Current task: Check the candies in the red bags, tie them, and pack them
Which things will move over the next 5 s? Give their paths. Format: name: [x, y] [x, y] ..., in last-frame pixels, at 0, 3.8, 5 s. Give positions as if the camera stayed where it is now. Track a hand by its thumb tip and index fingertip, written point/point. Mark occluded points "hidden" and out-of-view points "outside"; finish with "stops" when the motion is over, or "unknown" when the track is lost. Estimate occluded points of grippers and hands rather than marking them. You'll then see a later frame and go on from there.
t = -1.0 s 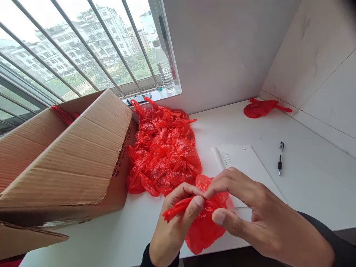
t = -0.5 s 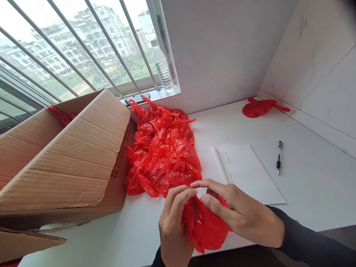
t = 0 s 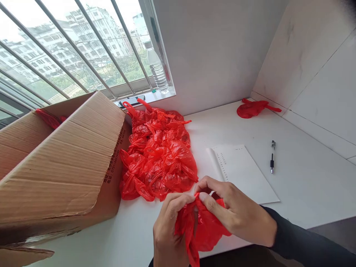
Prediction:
red plastic candy bag: [204, 224] [185, 143] hidden
red plastic candy bag: [251, 108] [251, 98] [249, 214]
left hand: [193, 211]/[196, 202] [181, 130]/[175, 126] [217, 190]/[217, 178]
right hand: [201, 196]/[199, 203] [256, 97]/[256, 98] [229, 188]/[224, 188]

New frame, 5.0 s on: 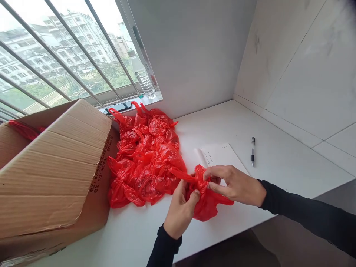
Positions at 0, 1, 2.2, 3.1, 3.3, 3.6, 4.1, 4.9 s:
red plastic candy bag: [204, 197] [192, 193] [188, 198] [186, 206] [182, 213] [183, 212] [186, 213] [182, 216]
left hand: [200, 188]/[201, 177] [185, 190]/[184, 184] [172, 210]/[169, 200] [168, 213]/[166, 212] [163, 213]/[162, 219] [155, 213]/[155, 230] [160, 214]/[163, 229] [158, 218]/[160, 221]
right hand: [210, 184]/[207, 185] [203, 182]/[200, 180] [209, 237]/[192, 245] [205, 211]/[192, 206] [194, 211]/[189, 205] [200, 206]/[202, 209] [204, 208]/[203, 212] [193, 211]/[186, 206]

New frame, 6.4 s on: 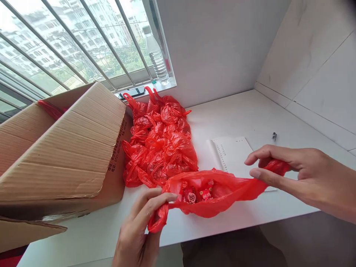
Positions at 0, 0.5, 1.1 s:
red plastic candy bag: [206, 193] [209, 197] [193, 195]
right hand: [254, 175]/[248, 168] [211, 185]/[201, 168] [213, 183]/[205, 180]

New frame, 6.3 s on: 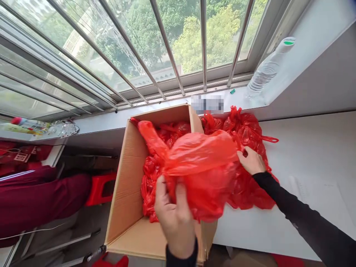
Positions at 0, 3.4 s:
left hand: [184, 178]/[179, 171] outside/[134, 249]
right hand: [238, 151]/[242, 154] [234, 265]/[239, 250]

